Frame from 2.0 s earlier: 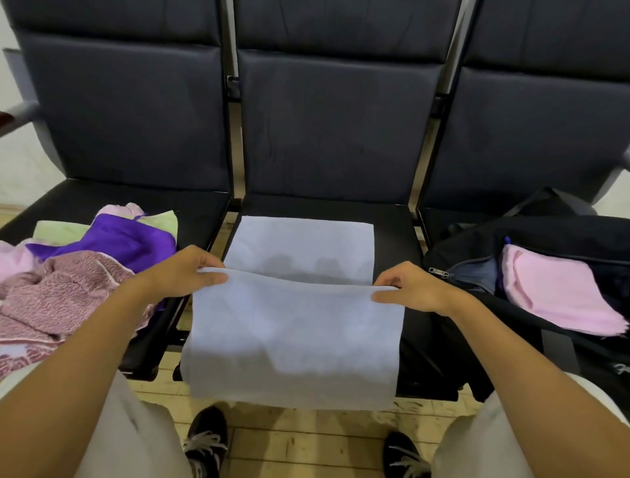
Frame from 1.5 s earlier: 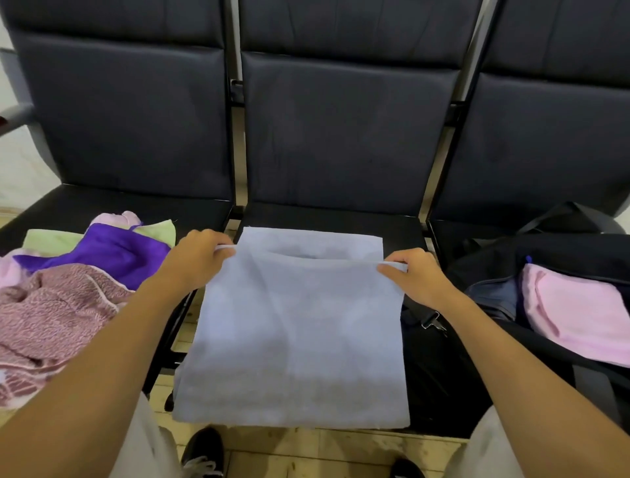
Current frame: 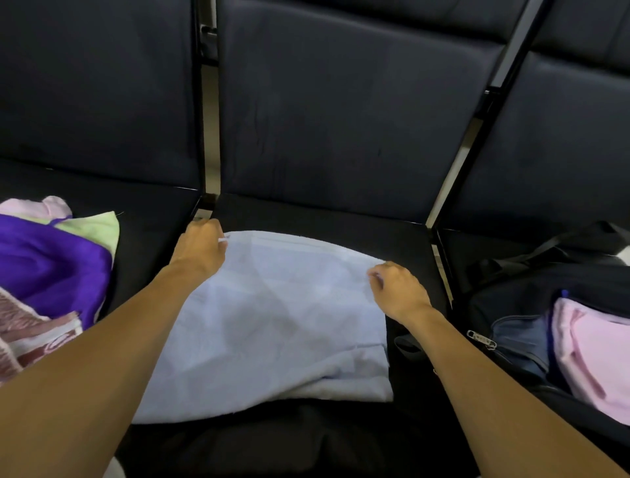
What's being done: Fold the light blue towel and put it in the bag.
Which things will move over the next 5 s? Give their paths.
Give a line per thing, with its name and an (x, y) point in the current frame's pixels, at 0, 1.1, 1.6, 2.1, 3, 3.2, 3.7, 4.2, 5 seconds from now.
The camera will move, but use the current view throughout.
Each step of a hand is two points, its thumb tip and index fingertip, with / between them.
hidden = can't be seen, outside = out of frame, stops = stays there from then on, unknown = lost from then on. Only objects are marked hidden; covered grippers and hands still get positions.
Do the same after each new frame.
light blue towel: (278, 323) (272, 338) (291, 375) (288, 386) (294, 367) (294, 364) (293, 360) (319, 353) hidden
left hand: (224, 241)/(219, 238) (174, 269)/(161, 271) (157, 291)/(133, 306) (156, 326)/(118, 360) (196, 313)/(183, 321) (195, 302)/(180, 303) (175, 283)/(165, 270) (124, 220)/(152, 239) unknown
right hand: (378, 278)/(372, 281) (379, 306)/(393, 310) (472, 303)/(461, 316) (451, 364)/(449, 368) (436, 325)/(448, 331) (441, 318)/(453, 323) (442, 315)/(458, 324) (523, 261)/(495, 255) unknown

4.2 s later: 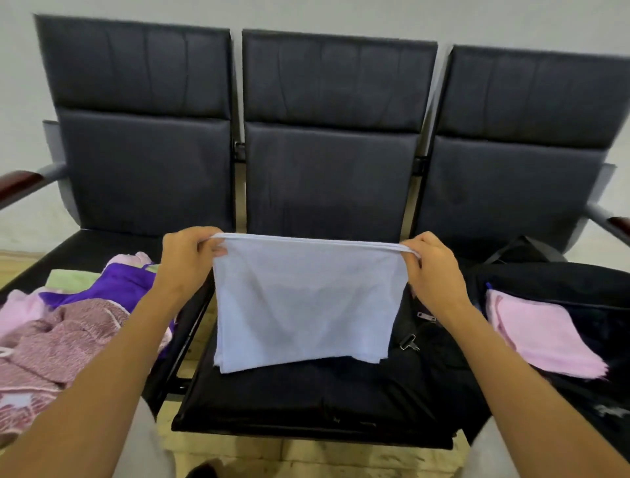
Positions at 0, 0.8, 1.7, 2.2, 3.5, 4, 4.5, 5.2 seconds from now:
light blue towel: (307, 300) (294, 250) (325, 328) (299, 466) (421, 366) (370, 374) (337, 324) (264, 416)
left hand: (220, 241)/(232, 246) (91, 65)/(107, 69) outside (286, 6)/outside (282, 265)/(305, 224) (238, 33)/(39, 79) outside unknown
right hand: (406, 248)/(396, 248) (496, 119)/(487, 167) outside/(498, 27) outside/(315, 41) unknown

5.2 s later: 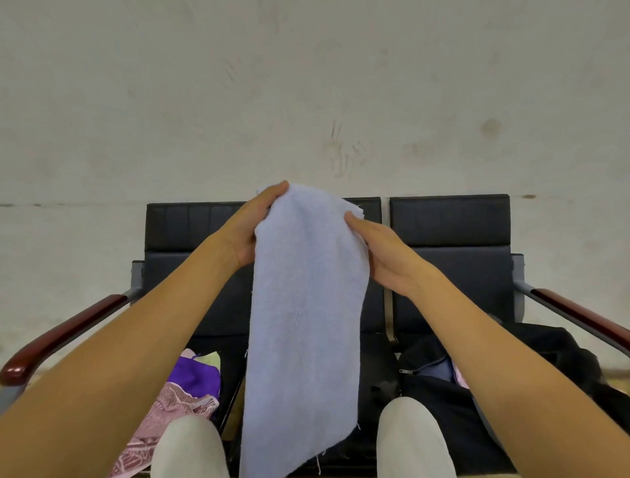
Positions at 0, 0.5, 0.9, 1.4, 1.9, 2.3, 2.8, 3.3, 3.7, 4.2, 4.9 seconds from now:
light blue towel: (304, 320) (287, 296) (338, 321) (337, 325) (337, 297) (327, 289) (308, 263) (315, 273) (324, 291) (355, 324) (387, 347)
left hand: (291, 185)/(305, 201) (271, 192)/(281, 201) (289, 228)/(319, 241) (299, 271)/(297, 268) (288, 251)/(295, 243) (281, 240)/(291, 230) (273, 219)/(284, 205) (270, 228)/(282, 217) (284, 242)/(288, 252) (326, 287)/(330, 295) (366, 318)/(368, 322)
right hand: (344, 218)/(331, 224) (320, 267)/(310, 258) (342, 233)/(327, 239) (346, 258)/(340, 263) (363, 253)/(351, 253) (365, 239)/(356, 224) (362, 225)/(352, 218) (362, 230)/(357, 220) (369, 232)/(351, 235) (382, 289)/(368, 296) (401, 345)/(396, 344)

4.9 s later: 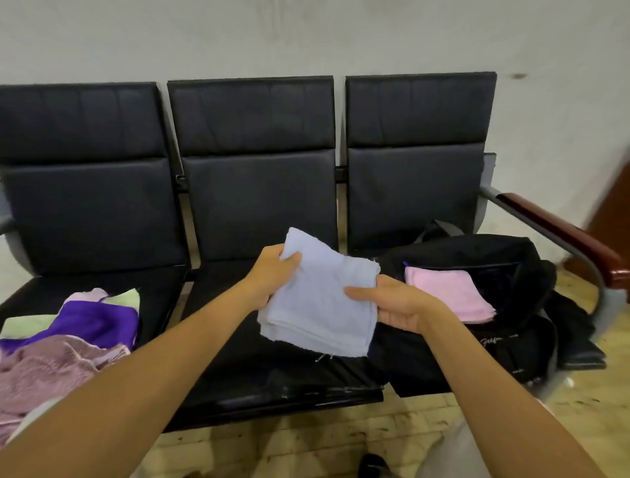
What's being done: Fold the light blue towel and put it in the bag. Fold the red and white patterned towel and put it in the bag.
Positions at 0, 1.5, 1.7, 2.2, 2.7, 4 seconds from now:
light blue towel: (321, 298) (438, 293) (435, 299) (450, 293) (444, 294) (444, 294)
left hand: (300, 251)/(303, 256) (437, 284)/(421, 249) (441, 297)/(417, 269) (409, 280)/(397, 266) (325, 260)/(329, 271) (85, 403)/(95, 371)
right hand: (344, 286)/(339, 281) (447, 284)/(459, 277) (448, 288)/(465, 280) (430, 272)/(436, 261) (341, 261)/(338, 278) (103, 396)/(100, 375)

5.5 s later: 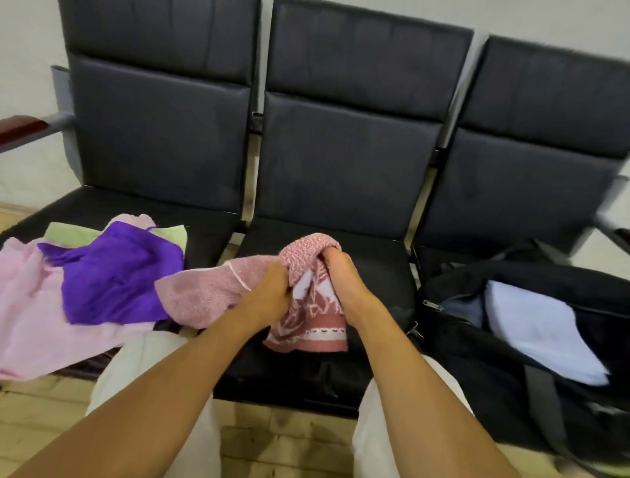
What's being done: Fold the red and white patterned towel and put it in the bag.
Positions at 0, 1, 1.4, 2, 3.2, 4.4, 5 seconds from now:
red and white patterned towel: (281, 293) (322, 305) (309, 328) (330, 294) (392, 266) (350, 110) (332, 220)
left hand: (301, 280)/(297, 271) (302, 259)/(306, 273) (329, 283)/(333, 294) (302, 251)/(304, 245) (296, 22)/(330, 11) outside (268, 214)/(266, 204)
right hand: (316, 251)/(300, 264) (341, 276)/(360, 255) (326, 309)/(312, 289) (361, 254)/(376, 269) (609, 71)/(589, 39) outside (394, 231)/(407, 234)

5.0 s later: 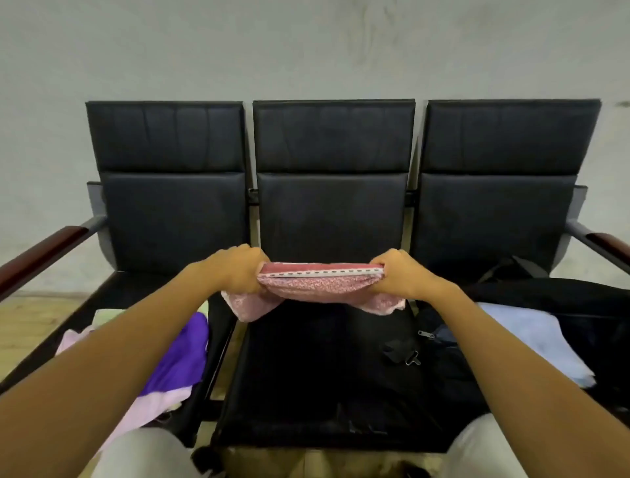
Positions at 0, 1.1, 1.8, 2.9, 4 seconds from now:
red and white patterned towel: (317, 286) (305, 369) (301, 372) (320, 387) (317, 377)
left hand: (268, 291)/(266, 282) (283, 370)/(274, 366) (267, 366)/(264, 372) (273, 347)/(275, 352) (260, 313)/(260, 314)
right hand: (367, 286)/(377, 287) (346, 366)/(348, 359) (339, 363)/(333, 353) (372, 334)/(364, 336) (372, 311)/(371, 311)

